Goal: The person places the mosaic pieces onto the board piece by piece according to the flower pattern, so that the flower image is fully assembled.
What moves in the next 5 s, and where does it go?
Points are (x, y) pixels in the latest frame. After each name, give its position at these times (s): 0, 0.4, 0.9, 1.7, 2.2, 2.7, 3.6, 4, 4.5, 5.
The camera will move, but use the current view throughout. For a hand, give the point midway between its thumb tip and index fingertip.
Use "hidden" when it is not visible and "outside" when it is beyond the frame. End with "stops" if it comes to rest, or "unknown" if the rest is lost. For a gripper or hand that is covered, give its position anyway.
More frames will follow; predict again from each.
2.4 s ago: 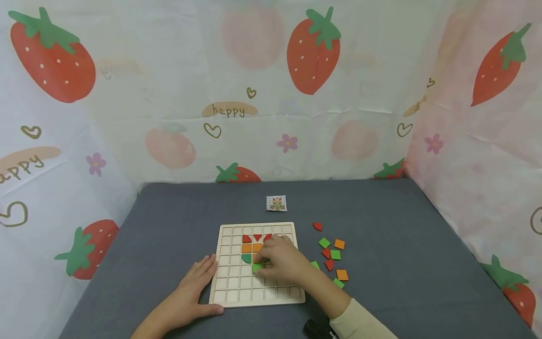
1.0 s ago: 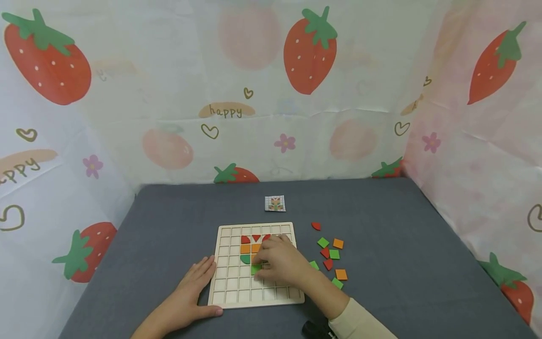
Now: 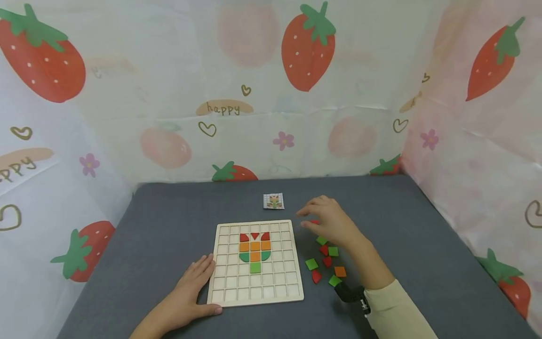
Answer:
red quarter-circle tile: (328, 262) (328, 262) (328, 262) (328, 262) (328, 262) (325, 261) (325, 260) (325, 259) (322, 257) (301, 244)
right hand: (294, 218) (314, 223) (326, 240) (325, 247) (319, 256) (317, 258) (318, 255) (318, 257) (315, 253) (295, 242)

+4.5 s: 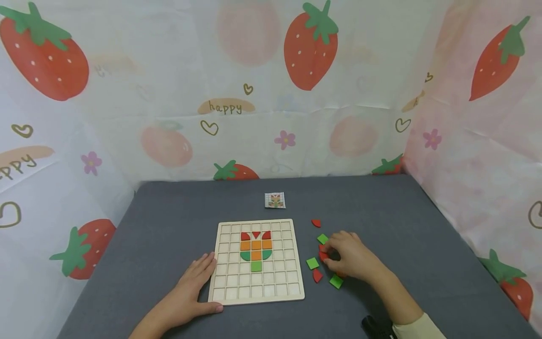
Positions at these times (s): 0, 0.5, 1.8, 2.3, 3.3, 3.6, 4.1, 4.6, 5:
red quarter-circle tile: (324, 256) (302, 243) (246, 256) (244, 265) stops
right hand: (316, 252) (296, 241) (246, 252) (244, 260) (244, 261) (241, 262) (241, 258) (276, 233) (302, 229)

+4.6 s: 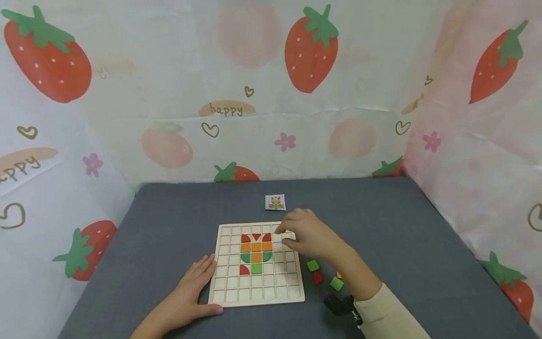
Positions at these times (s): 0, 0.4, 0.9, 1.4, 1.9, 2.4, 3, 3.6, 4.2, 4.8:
light green square tile: (323, 241) (323, 241) (323, 241) (323, 242) (323, 243) (322, 243) (319, 237) (302, 231) (268, 240) (243, 255)
right hand: (276, 235) (303, 231) (314, 232) (315, 237) (314, 239) (313, 239) (311, 232) (295, 229) (264, 237) (240, 250)

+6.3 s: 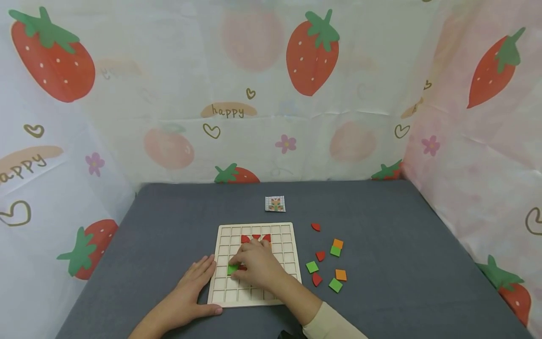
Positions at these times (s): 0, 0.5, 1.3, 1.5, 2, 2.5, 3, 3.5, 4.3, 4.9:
right hand: (230, 264) (230, 265) (244, 247) (255, 240) (287, 221) (306, 213) (308, 217) (308, 223) stops

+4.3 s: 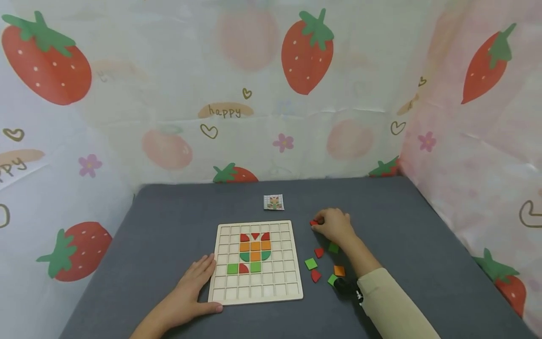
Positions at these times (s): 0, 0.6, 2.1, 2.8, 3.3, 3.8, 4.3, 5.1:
red quarter-circle tile: (314, 223) (314, 221) (290, 225) (266, 237) (245, 253) (237, 266) (233, 276) (231, 280)
right hand: (307, 220) (307, 220) (285, 223) (262, 234) (243, 250) (235, 262) (231, 271) (231, 274)

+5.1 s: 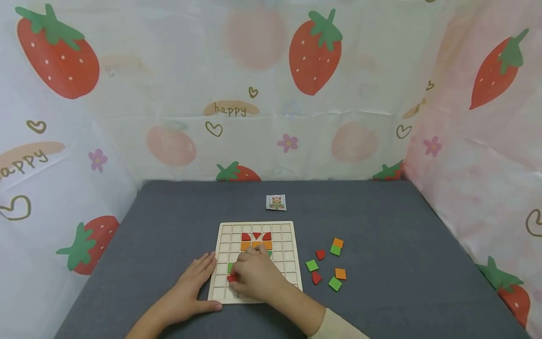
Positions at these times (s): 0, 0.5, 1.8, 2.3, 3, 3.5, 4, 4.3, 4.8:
right hand: (232, 273) (231, 274) (231, 274) (236, 258) (267, 236) (299, 230) (321, 229) (329, 230) (330, 235)

